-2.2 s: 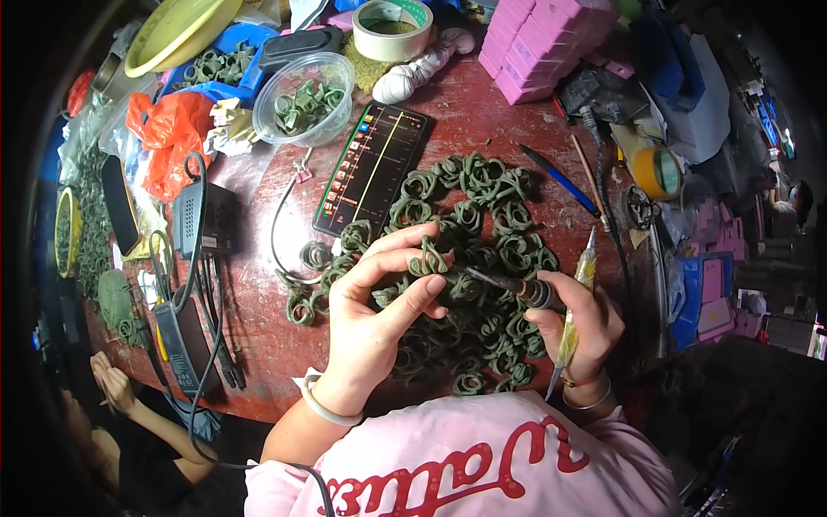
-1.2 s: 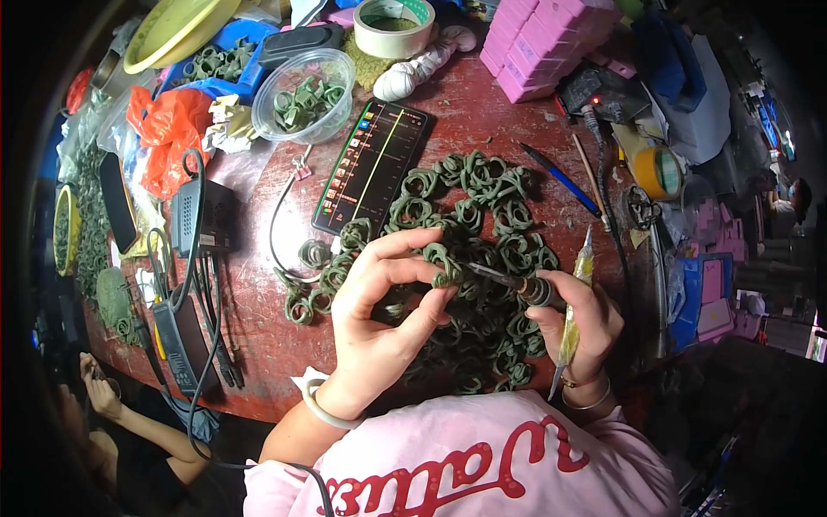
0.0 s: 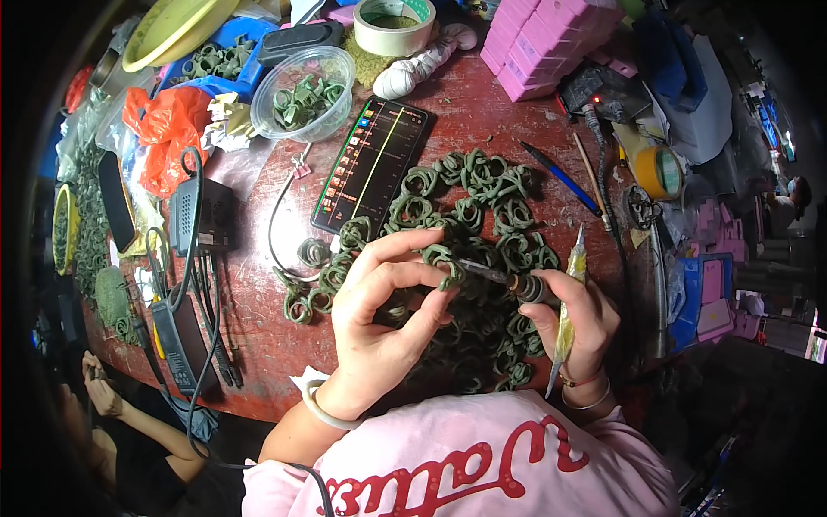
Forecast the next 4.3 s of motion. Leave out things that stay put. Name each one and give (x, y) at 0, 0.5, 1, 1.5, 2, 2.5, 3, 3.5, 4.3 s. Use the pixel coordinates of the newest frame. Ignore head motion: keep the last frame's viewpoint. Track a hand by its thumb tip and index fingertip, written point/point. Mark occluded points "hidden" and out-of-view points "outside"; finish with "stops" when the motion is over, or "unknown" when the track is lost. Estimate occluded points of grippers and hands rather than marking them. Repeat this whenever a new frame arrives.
soldering iron: (521, 286) (522, 285) (522, 284) (522, 284) (522, 286) (654, 243) (649, 253) (658, 257) (658, 257)
yellow-handled carving tool: (569, 304) (570, 303) (570, 304) (569, 303) (570, 305) (652, 285) (649, 288) (590, 336) (554, 265)
left hand: (441, 292)/(437, 280) (440, 291)/(436, 279) (442, 293)/(438, 282) (441, 292)/(437, 280) (438, 290)/(434, 278) (426, 291)/(438, 271) (453, 304)/(454, 285) (454, 300)/(454, 283) (392, 270)/(405, 285)

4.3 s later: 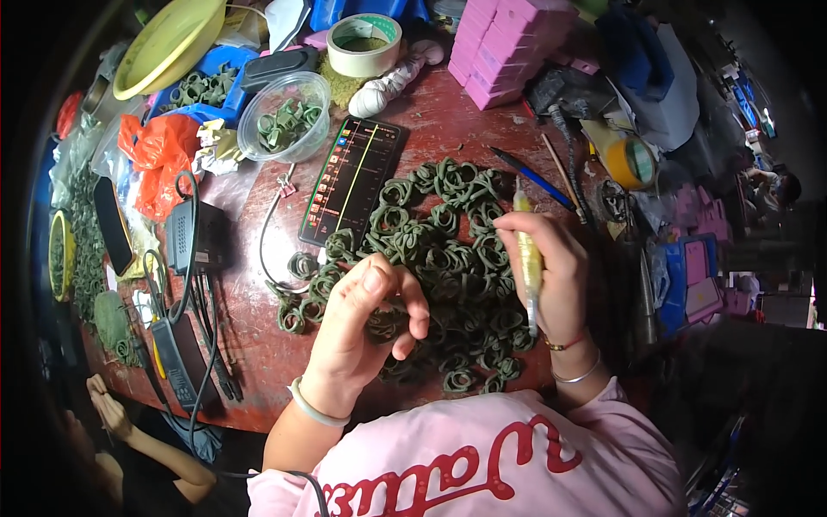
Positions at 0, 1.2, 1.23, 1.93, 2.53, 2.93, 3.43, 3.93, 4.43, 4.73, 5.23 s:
green wax ring: hidden (451, 294) (451, 292) (456, 280) (452, 280) (462, 284) (460, 286) (412, 280) (418, 293) (416, 291) (428, 300)
yellow-handled carving tool: (529, 258) (562, 327) (557, 331) (552, 355) (551, 324) (547, 363) (556, 339) (537, 331) (525, 342) (516, 346) (523, 347)
left hand: (373, 272)/(387, 287) (430, 297)/(433, 283) (430, 296)/(432, 280) (438, 297)/(437, 283) (437, 296)/(436, 282) (445, 300)/(442, 289) (439, 298)/(436, 286) (383, 273)/(401, 259) (395, 285)/(407, 278) (394, 278)/(402, 278) (402, 287)/(409, 288)
right hand: (510, 236)/(509, 220) (525, 355)/(510, 291) (519, 355)/(506, 296) (505, 385)/(494, 323) (494, 351)/(492, 299) (491, 391)/(487, 331) (527, 369)/(505, 319) (494, 340)/(493, 306) (474, 347)/(475, 314) (467, 355)/(471, 329) (468, 354)/(473, 323)

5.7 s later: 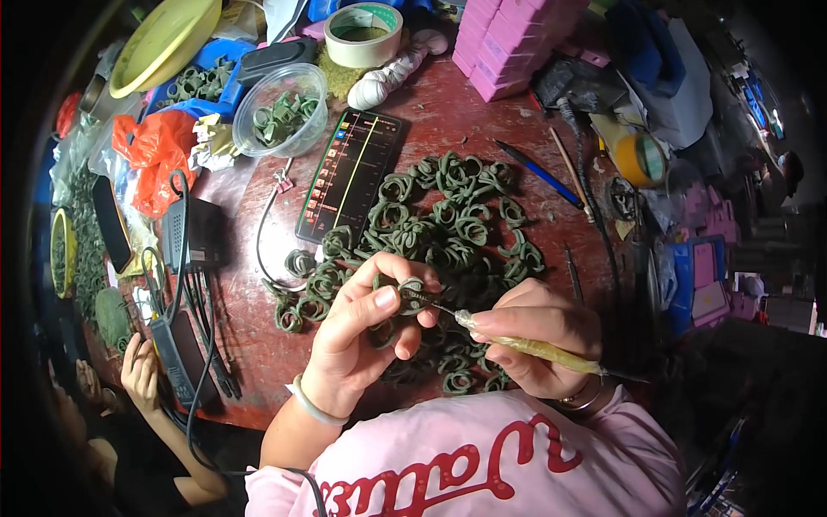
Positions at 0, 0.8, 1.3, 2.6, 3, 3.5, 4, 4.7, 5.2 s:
green wax ring: (411, 296) (423, 296) (415, 295) (432, 282) (433, 288) (435, 293) stops
yellow-handled carving tool: (536, 348) (507, 361) (546, 332) (541, 328) (548, 324) (570, 291) (542, 321) (557, 296) (549, 319)
left hand: (385, 286)/(399, 285) (421, 301)/(408, 294) (394, 286)/(401, 280) (437, 316)/(429, 299) (444, 326)/(425, 304) (443, 330)/(430, 306) (449, 323)/(430, 311) stops
right hand: (478, 353)/(482, 320) (464, 349)/(461, 332) (493, 335)/(495, 311) (488, 325)/(496, 310) (497, 315)/(504, 298) (514, 285)/(528, 270) (486, 329)/(493, 314) (502, 297)/(507, 290) (502, 312)/(505, 308)

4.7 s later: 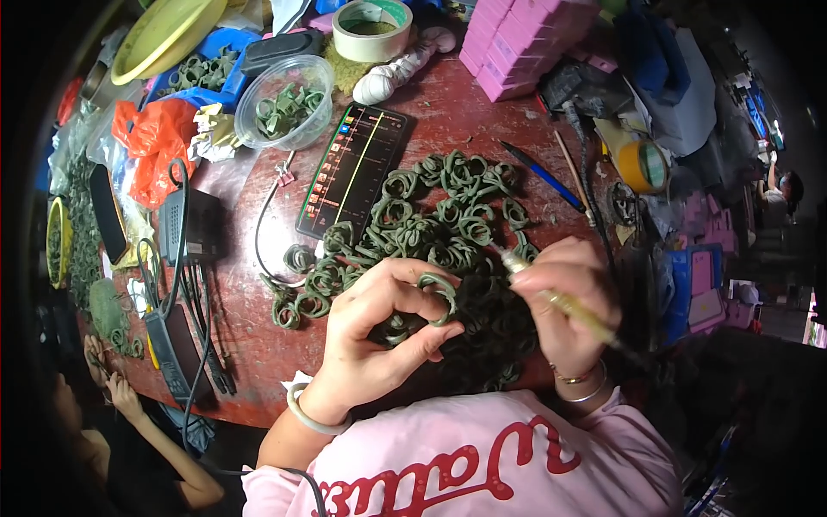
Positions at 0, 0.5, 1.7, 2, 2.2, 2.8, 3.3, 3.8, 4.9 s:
green wax ring: (438, 296) (434, 294) (443, 304) (448, 308) (452, 307) (446, 308) (455, 308) (440, 302) (440, 300)
yellow-handled carving tool: (561, 299) (553, 321) (563, 322) (549, 343) (558, 336) (571, 320) (562, 333) (573, 312) (545, 349)
left hand: (450, 328)/(434, 315) (451, 327)/(434, 314) (432, 307)/(429, 301) (436, 312)/(435, 306) (446, 317)/(436, 308) (433, 312)/(439, 304) (447, 323)/(446, 310) (427, 301)/(435, 295) (459, 323)/(435, 315)
right hand: (506, 298)/(512, 291) (506, 314)/(510, 310) (519, 335)/(514, 307) (496, 356)/(498, 323) (505, 360)/(500, 329) (529, 331)/(521, 309) (509, 342)/(509, 317) (536, 325)/(532, 293) (490, 356)/(494, 322)

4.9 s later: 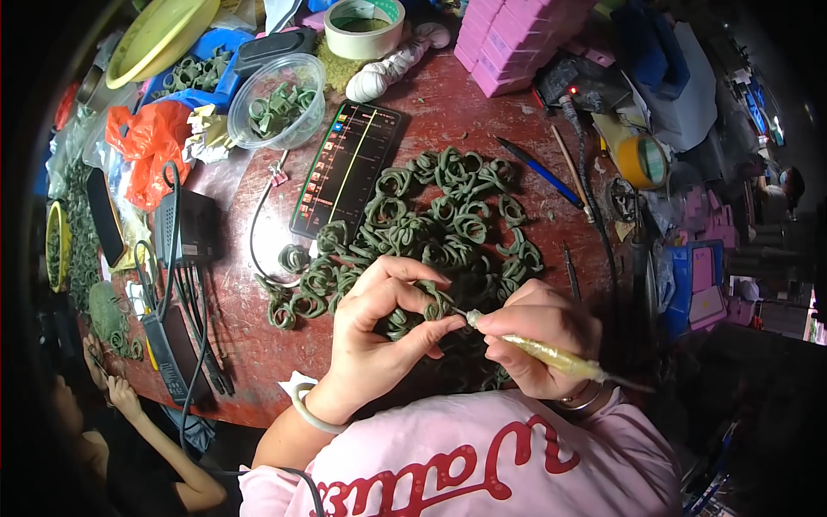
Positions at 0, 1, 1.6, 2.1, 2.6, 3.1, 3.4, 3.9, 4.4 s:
green wax ring: (434, 300) (432, 300) (421, 289) (420, 287) (399, 266) stops
soldering iron: (638, 242) (638, 242) (638, 242) (637, 247) (572, 294) (506, 288) (499, 288) stops
yellow-handled carving tool: (540, 350) (530, 359) (582, 321) (644, 278) (600, 304) (550, 295) stops
left hand: (454, 323)/(429, 315) (448, 316)/(423, 311) (441, 316)/(424, 299) (437, 315)/(423, 302) (417, 285)/(405, 280) (418, 287)/(409, 279) (422, 291)/(412, 278) stops
right hand: (484, 357)/(488, 323) (465, 357)/(480, 320) (535, 308)/(545, 272) (638, 253)/(650, 248) (563, 289)/(581, 261) (497, 301)/(519, 269) stops

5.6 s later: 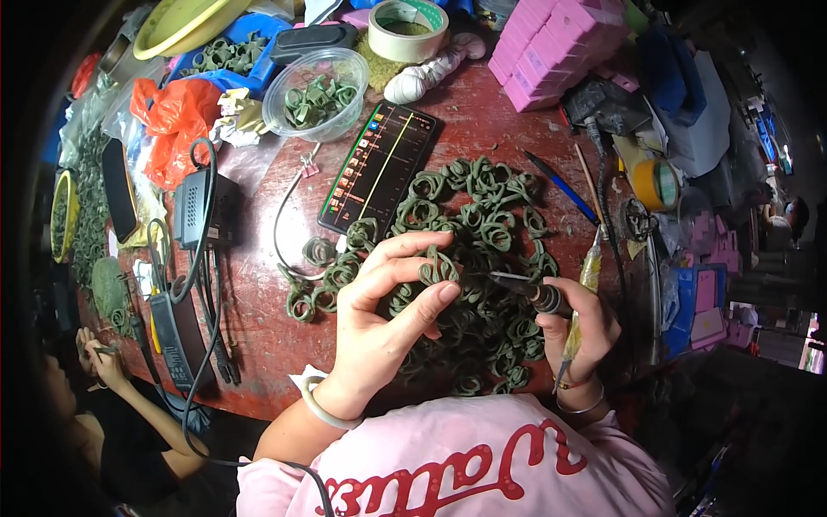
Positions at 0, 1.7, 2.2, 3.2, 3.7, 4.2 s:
left hand: (450, 295)/(448, 275) (451, 305)/(444, 294) (451, 304)/(444, 292) (447, 296)/(435, 281) (455, 302)/(438, 282) (447, 294)/(449, 278)

